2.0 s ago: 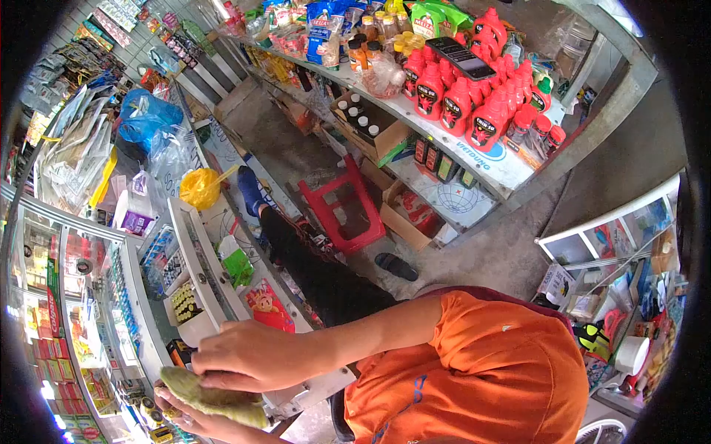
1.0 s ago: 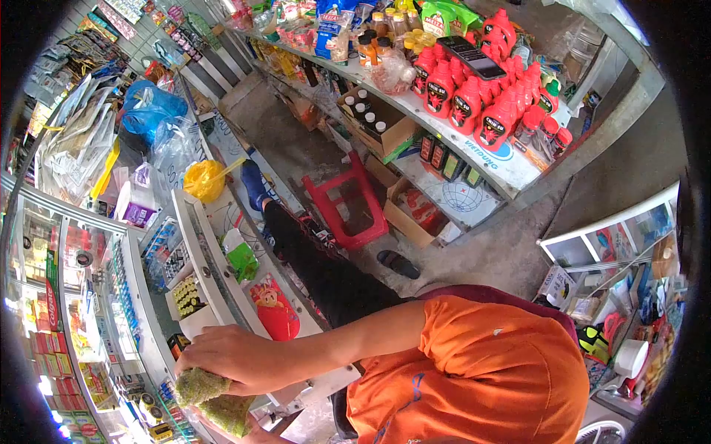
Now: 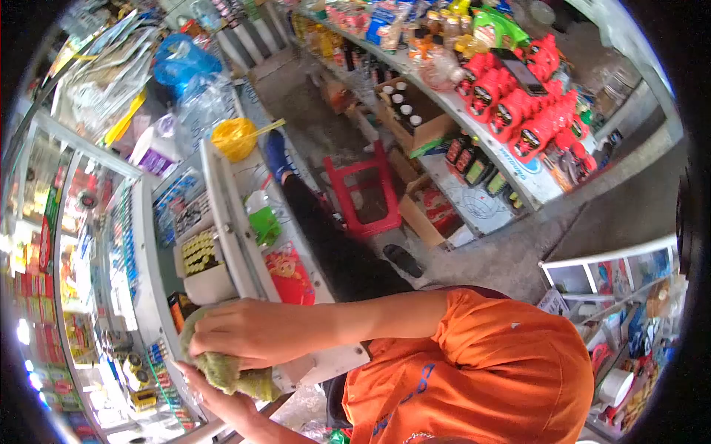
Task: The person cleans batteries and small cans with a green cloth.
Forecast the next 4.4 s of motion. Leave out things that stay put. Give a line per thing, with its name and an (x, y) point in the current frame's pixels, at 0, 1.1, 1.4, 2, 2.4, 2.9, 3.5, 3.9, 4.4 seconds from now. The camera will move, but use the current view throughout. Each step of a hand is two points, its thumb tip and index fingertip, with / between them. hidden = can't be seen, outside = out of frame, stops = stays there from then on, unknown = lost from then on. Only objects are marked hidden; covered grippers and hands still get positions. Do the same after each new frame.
yellow AA battery: hidden (179, 359) (184, 342) (184, 266) (200, 258) hidden hidden hidden hidden
yellow AA battery: hidden (183, 404) (189, 378) (198, 359) (202, 358) stops
clear plastic wrapper: hidden (194, 412) (197, 386) (206, 365) (211, 366) stops
left hand: (179, 364)/(190, 349) (173, 377)/(179, 371) (184, 354)/(188, 346) (196, 341)/(192, 333) (201, 344)/(195, 337) stops
right hand: (227, 371)/(199, 349) (219, 373)/(169, 351) (186, 341)/(172, 334) (189, 269)/(183, 259) (206, 261)/(200, 256) (207, 261)/(197, 257) (202, 264)/(195, 256) (198, 270)/(194, 259) (195, 269)/(193, 256)

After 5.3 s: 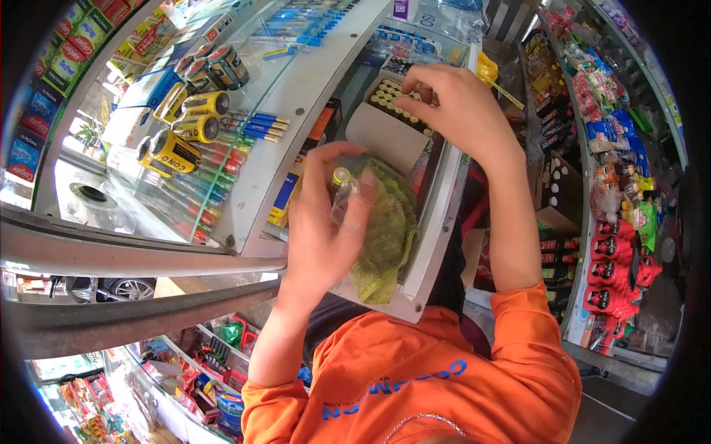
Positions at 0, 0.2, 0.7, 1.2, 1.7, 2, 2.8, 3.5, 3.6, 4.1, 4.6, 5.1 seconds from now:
green cloth: (383, 239) (383, 239) (383, 239) (383, 239) (383, 239) (383, 239) (383, 239) (407, 183) (378, 197) (411, 228) (413, 222) (425, 243)
yellow AA battery: (341, 183) (335, 171) (343, 169) (364, 164) (332, 141) (348, 156) (284, 150) (349, 165) hidden hidden hidden (378, 218)
clear plastic wrapper: (345, 200) (350, 198) (355, 183) (380, 185) (367, 194) (382, 203) (504, 146) hidden hidden hidden hidden hidden
left hand: (364, 179)/(358, 158) (344, 183)/(330, 145) (350, 181)/(330, 155) (371, 188)/(364, 176) (316, 155)/(355, 141) (325, 155)/(365, 145) (255, 159)/(304, 136) (346, 197)/(330, 150) (360, 214)/(364, 165) (369, 226)/(336, 181) (385, 234)/(374, 206) (344, 219)/(365, 174)
right hand: (404, 104)/(418, 93) (387, 157)/(394, 142) (373, 176)/(378, 171) (388, 174)/(386, 182) (373, 202)/(389, 199) (385, 211)/(397, 206) (541, 168)/(532, 144) (436, 176)/(437, 153) (403, 208)/(410, 157) (391, 234)/(408, 193) (424, 194)/(417, 174) (449, 201)/(418, 175)

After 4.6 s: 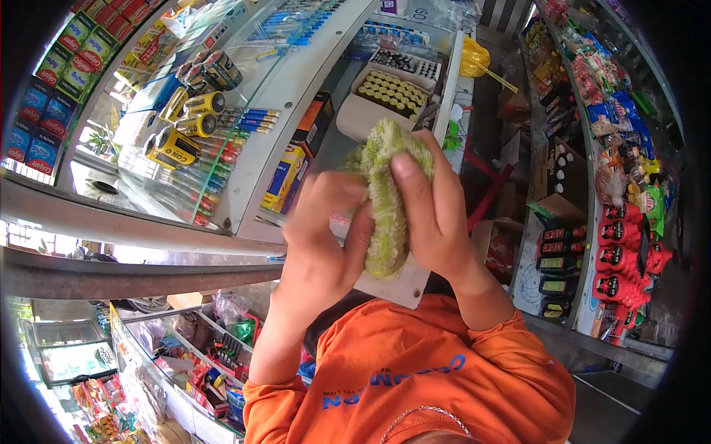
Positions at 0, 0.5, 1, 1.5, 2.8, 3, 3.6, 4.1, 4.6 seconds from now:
green cloth: (387, 194) (396, 213) (366, 207) (372, 202) (368, 224) stops
clear plastic scrap: hidden hidden hidden hidden (438, 88) (479, 86) (503, 113) hidden hidden
left hand: (360, 206)/(340, 176) (306, 183)/(328, 147) (351, 188)/(345, 142) (359, 200)/(331, 151) (406, 88)/(395, 85) (411, 93)/(400, 89) (402, 107)/(400, 91) (404, 108)/(400, 94) (374, 111)/(364, 82)
right hand: (390, 164)/(387, 149) (409, 165)/(383, 147) (353, 209)/(358, 161) (366, 183)/(376, 145) (457, 88)/(454, 83) (497, 95)/(496, 87) (518, 117)/(518, 111) (495, 158)/(498, 128) (350, 16)/(344, 2)

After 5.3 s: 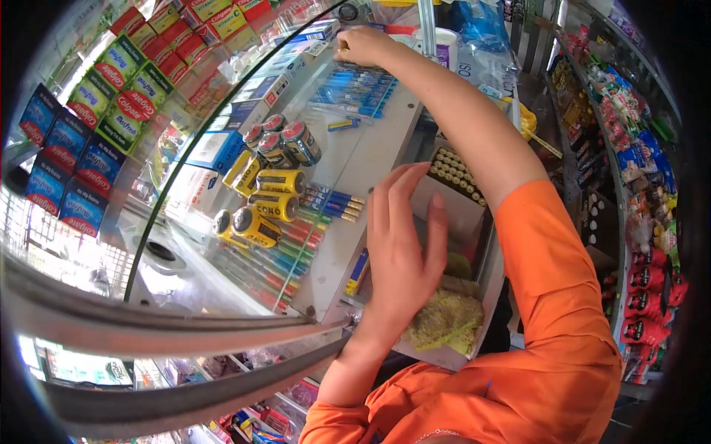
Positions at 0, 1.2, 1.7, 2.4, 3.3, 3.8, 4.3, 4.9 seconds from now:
green cloth: (447, 316) (454, 255) (512, 279) hidden (450, 264) (444, 332) stops
pack of four yellow batteries: hidden (402, 245) (505, 277) (397, 246) (403, 264) (407, 274) (482, 160) (455, 172)
left hand: (432, 198)/(423, 167) (394, 267)/(393, 212) (484, 331)/(476, 211) (351, 248)/(392, 195) (430, 274)/(435, 219) (345, 250)/(407, 174) (476, 243)/(468, 213) (470, 255)/(462, 214)
right hand: (338, 57)/(341, 46) (467, 291)/(471, 246) (456, 347)/(469, 307) unknown

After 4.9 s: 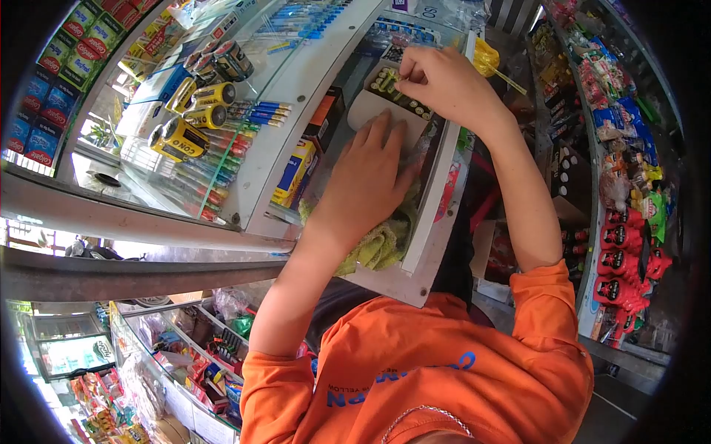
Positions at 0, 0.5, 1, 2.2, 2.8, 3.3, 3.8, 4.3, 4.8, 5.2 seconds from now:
pack of four yellow batteries: (391, 81) (397, 82) (414, 91) (465, 66) (435, 58) (411, 73) (405, 82) (419, 84) (410, 90) (427, 74)
white cardboard box of yellow batteries: (394, 102) (393, 100) (395, 98) (421, 111) (400, 100) (394, 97) (392, 100) (396, 103) (398, 107) (399, 100)
left hand: (410, 165)/(399, 121) (410, 165)/(400, 122) (413, 166)/(417, 127) (425, 106)/(426, 98) (404, 112)/(360, 117) (398, 128)/(365, 125) (386, 95)/(372, 95) (384, 93)/(363, 81) (394, 92)/(372, 85) (381, 96)/(362, 92)
right hand: (404, 84)/(412, 75) (421, 92)/(429, 82) (422, 92)/(428, 84) (481, 62)/(490, 58) (449, 58)/(457, 52) (423, 66)/(434, 61) (416, 76)/(424, 71) (427, 77)/(429, 65) (414, 84)/(417, 72) (431, 69)/(428, 57)

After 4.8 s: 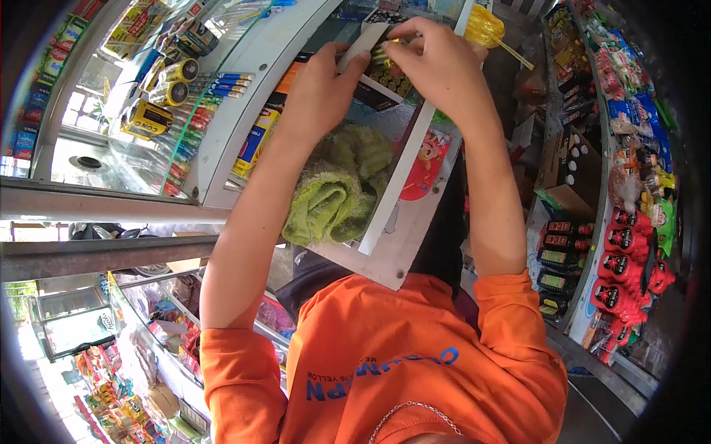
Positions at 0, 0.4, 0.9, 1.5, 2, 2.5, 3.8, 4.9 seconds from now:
green cloth: (331, 194) (331, 194) (331, 194) (331, 194) (331, 194) (331, 194) (331, 194) (319, 41)
pack of four yellow batteries: (386, 53) (402, 34) (432, 23) (453, 31) (463, 40) (470, 47) (465, 48) (305, 55)
white cardboard box of yellow batteries: (380, 73) (379, 66) (391, 62) (391, 66) (388, 68) (392, 65) (400, 53) (371, 50)
left hand: (366, 55)/(346, 49) (353, 60)/(338, 57) (387, 84)/(349, 54) (361, 93)/(367, 62) (368, 98)/(359, 69) (367, 92)/(354, 63) (394, 74)/(387, 54) (280, 82)/(299, 59)
right hand: (388, 45)/(395, 34) (405, 27)/(405, 16) (450, 10)/(452, 8) (464, 24)/(461, 9) (476, 33)/(469, 16) (482, 41)/(479, 25) (478, 41)/(471, 23) (319, 90)/(334, 53)

